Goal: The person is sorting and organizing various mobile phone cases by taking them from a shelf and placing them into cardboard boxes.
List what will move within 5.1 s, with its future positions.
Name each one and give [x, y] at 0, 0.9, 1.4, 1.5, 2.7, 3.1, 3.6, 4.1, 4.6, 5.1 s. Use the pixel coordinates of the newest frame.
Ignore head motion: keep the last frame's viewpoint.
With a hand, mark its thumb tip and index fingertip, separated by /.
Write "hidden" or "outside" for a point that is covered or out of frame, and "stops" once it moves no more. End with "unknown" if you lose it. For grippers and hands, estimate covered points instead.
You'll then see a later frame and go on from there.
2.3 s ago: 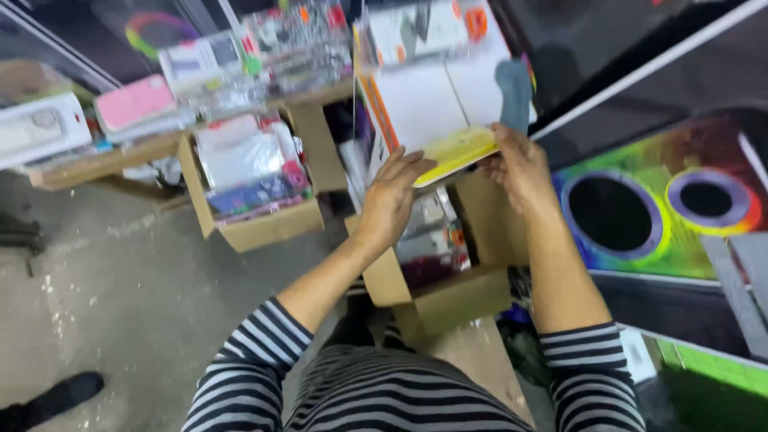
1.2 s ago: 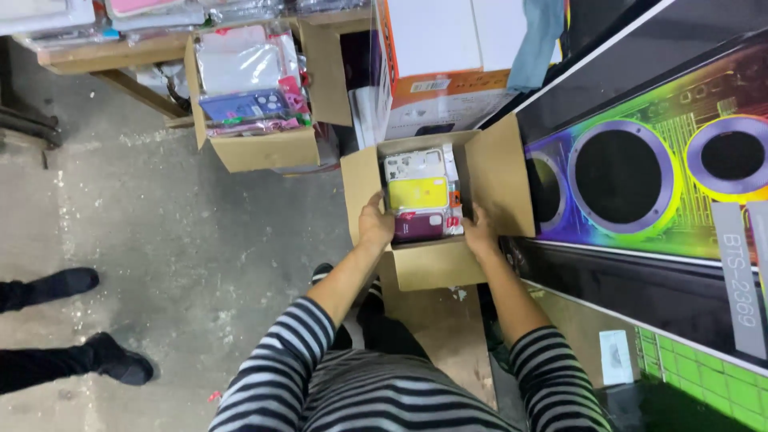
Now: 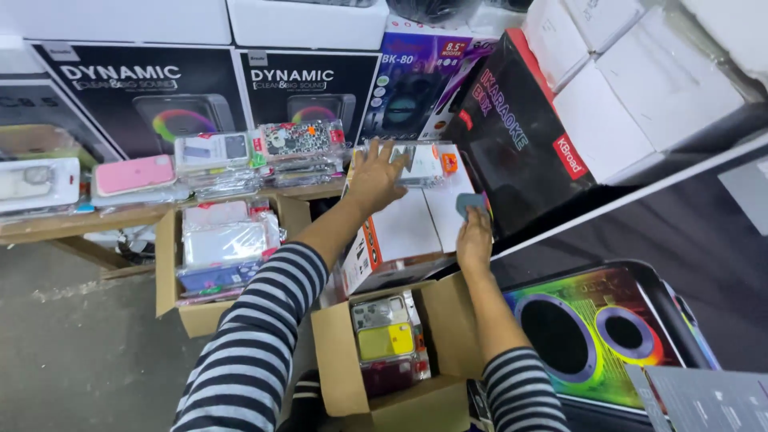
white packaged case with orange tab: [414, 163] [428, 240] [427, 245] [430, 245] [417, 234] [416, 234] [422, 244] [443, 248] [426, 342] [405, 345]
gray-blue cloth: [472, 208] [421, 233] [431, 228] [461, 225] [411, 223] [411, 215] [468, 242] [483, 216] stops
left hand: [402, 192]/[404, 158] [416, 269]/[412, 211] [418, 275]/[424, 226] [419, 274]/[422, 247] [390, 232]/[391, 217] [394, 231]/[393, 217] [394, 233]/[395, 221] [407, 269]/[415, 256] [397, 397]/[397, 365] [370, 393]/[371, 367]
right hand: [465, 223]/[468, 204] [425, 243]/[419, 227] [437, 234]/[428, 220] [462, 239]/[456, 221] [415, 241]/[410, 220] [414, 226]/[405, 210] [467, 252]/[459, 238] [505, 233]/[492, 233] [468, 358]/[476, 347] [439, 364]/[455, 348]

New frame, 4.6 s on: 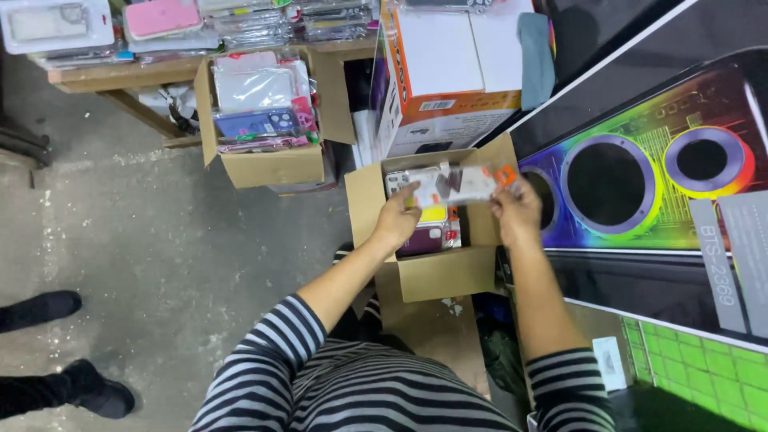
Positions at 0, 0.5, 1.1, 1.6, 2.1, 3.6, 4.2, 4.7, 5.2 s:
white packaged case with orange tab: [456, 185] [436, 198] [414, 179] stops
black packaged phone case: [444, 4] [444, 4] [444, 4] outside outside [466, 72] [453, 55] [446, 71] [448, 72]
gray-blue cloth: [536, 58] [536, 58] [536, 58] [526, 29] [528, 50] [519, 91] [504, 79] [490, 53] [531, 64]
left hand: [419, 211]/[421, 185] [396, 223]/[398, 202] [399, 154]/[408, 135] outside outside [447, 86]/[450, 48] outside/[419, 25] [418, 49]/[418, 40] [417, 57]/[415, 47]
right hand: [497, 188]/[508, 178] [467, 207]/[486, 195] [484, 146]/[485, 128] [511, 34]/[523, 4] [521, 29]/[524, 6] [516, 84]/[507, 66] [512, 53]/[511, 23] [491, 47]/[485, 19] [534, 52]/[532, 41]

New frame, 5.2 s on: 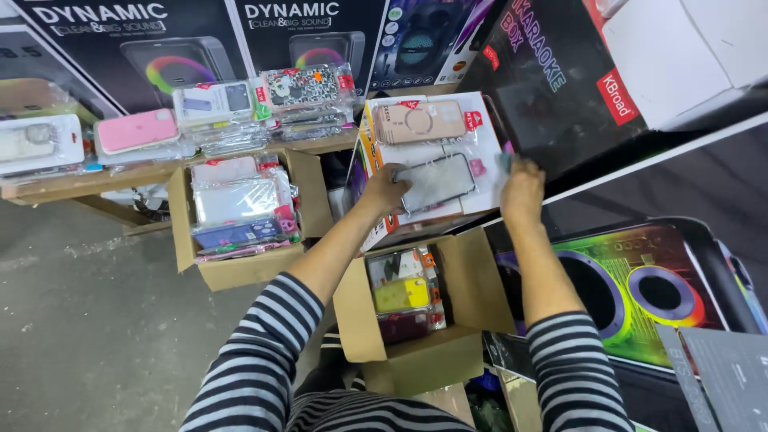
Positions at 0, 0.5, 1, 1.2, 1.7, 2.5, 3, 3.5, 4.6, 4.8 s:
black packaged phone case: [434, 182] [449, 238] [436, 305] [428, 304] [410, 320] [399, 295] stops
light pink phone case with ring: [421, 120] [421, 120] [421, 120] [421, 120] [421, 120] [419, 93] [427, 113] [438, 174] [445, 183] [441, 182]
gray-blue cloth: [506, 163] [509, 158] [509, 158] [509, 158] [509, 158] [489, 127] [492, 145] [437, 168] [490, 184] [493, 209]
left hand: [408, 182]/[404, 169] [427, 286]/[444, 279] [407, 340]/[397, 318] [398, 345]/[392, 321] [383, 341]/[379, 322] [400, 112]/[402, 81] [406, 135]/[413, 86] [418, 199]/[426, 137] [432, 211]/[433, 182] [412, 210]/[430, 185]
right hand: [515, 173]/[511, 162] [494, 241]/[508, 220] [478, 322]/[486, 308] [465, 327]/[479, 308] [449, 329]/[451, 311] [482, 148]/[492, 125] [486, 154]/[484, 140] [425, 186]/[420, 174] [494, 209]/[490, 189] [502, 228]/[494, 209]

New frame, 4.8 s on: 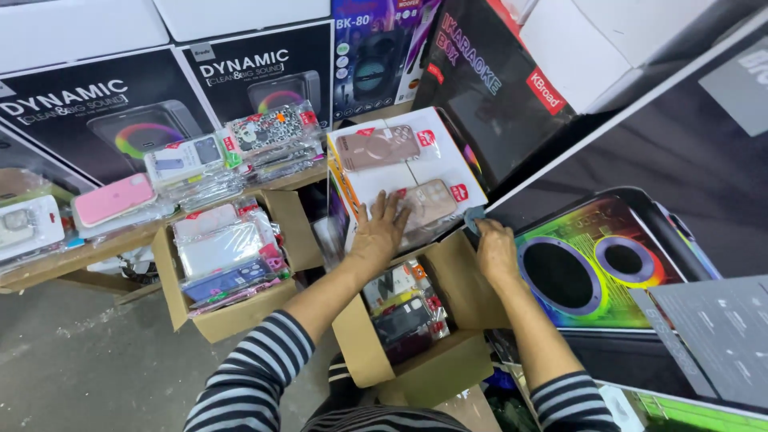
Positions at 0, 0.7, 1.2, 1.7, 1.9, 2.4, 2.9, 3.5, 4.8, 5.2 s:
light pink phone case with ring: [418, 205] [401, 195] [405, 197] [413, 207] [434, 237] [433, 309] [425, 318] [411, 341] stops
mauve brown packaged phone case: [379, 146] [379, 146] [379, 146] [379, 146] [379, 146] hidden hidden hidden [391, 167] [390, 173]
gray-blue cloth: [475, 220] [382, 184] [442, 167] [475, 166] [475, 166] [475, 166] [475, 166] [475, 166] [393, 158] [377, 164]
left hand: [394, 237]/[407, 210] [367, 195]/[374, 186] [371, 195]/[374, 186] [379, 215]/[382, 201] [402, 265]/[408, 257] [403, 340]/[383, 324] [400, 350]/[390, 333] [399, 345]/[393, 322] [367, 188]/[370, 177] [367, 188]/[370, 179]
right hand: [484, 237]/[473, 221] [391, 201]/[381, 181] [442, 182]/[438, 164] [467, 175]/[470, 169] [486, 204]/[466, 208] [468, 309]/[471, 301] [459, 314]/[462, 306] [466, 313]/[465, 303] [391, 168]/[384, 148] [376, 166]/[367, 159]

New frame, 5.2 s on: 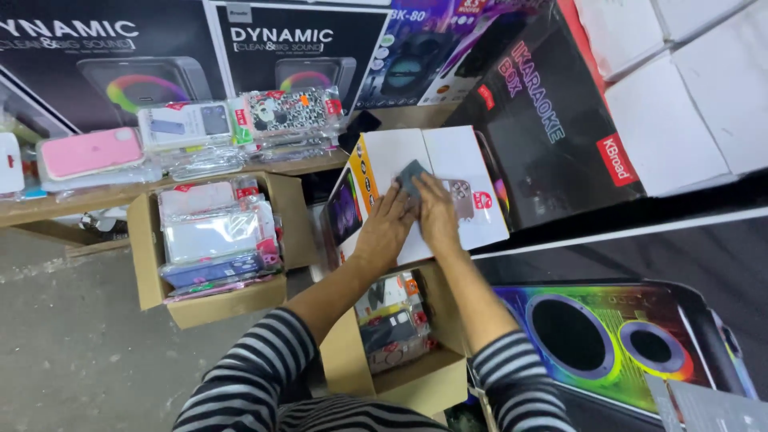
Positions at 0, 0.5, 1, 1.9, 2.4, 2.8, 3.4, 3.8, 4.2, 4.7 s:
mauve brown packaged phone case: [432, 199] [431, 200] [437, 232] [419, 209] [425, 202] [458, 238] [419, 336] [402, 301] [376, 296] [376, 296]
gray-blue cloth: [412, 179] [481, 205] [501, 257] [450, 185] [488, 203] [480, 204] stops
left hand: [410, 216]/[414, 206] [409, 217]/[415, 209] [401, 294]/[420, 249] [394, 202]/[398, 186] [393, 205]/[388, 184] [421, 292]/[434, 278] [398, 370]/[384, 344] [364, 336]/[355, 319] [356, 351]/[352, 336] [276, 322]/[277, 307]
right hand: [423, 193]/[412, 180] [480, 228]/[477, 212] [508, 275]/[505, 265] [454, 197]/[451, 174] [494, 203]/[490, 200] [523, 232]/[510, 233] [470, 330]/[476, 312] [436, 318]/[454, 300] [432, 333]/[437, 321] [345, 319]/[345, 299]

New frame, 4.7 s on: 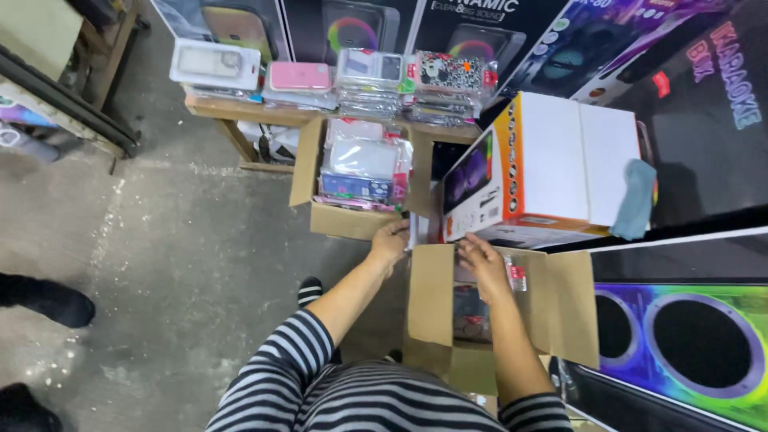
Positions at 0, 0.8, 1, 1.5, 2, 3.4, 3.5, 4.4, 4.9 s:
gray-blue cloth: [635, 198] [635, 198] [635, 198] [635, 198] [635, 198] [635, 198] [635, 198] [642, 184] [631, 190]
Mickey Mouse patterned phone case: [454, 72] [454, 72] [454, 72] [437, 85] [443, 81] [579, 118] [576, 133] [584, 117] [566, 191]
stack of packaged cases with salmon case: hidden hidden hidden [435, 34] [442, 23] [576, 30] [577, 56] [605, 92] [605, 92]
left hand: [408, 232]/[409, 223] [394, 76]/[398, 82] [401, 53]/[409, 45] [410, 54]/[420, 38] [418, 64]/[422, 36] [543, 63]/[526, 54] [546, 80]/[528, 74] [562, 115]/[599, 66] [552, 201]/[582, 138]
right hand: [468, 248]/[469, 235] [437, 100]/[437, 103] [440, 96]/[440, 105] [444, 62]/[439, 92] [451, 34]/[450, 76] [600, 64]/[573, 93] [598, 84]/[573, 114] [642, 199]/[653, 183] [634, 208]/[642, 190]

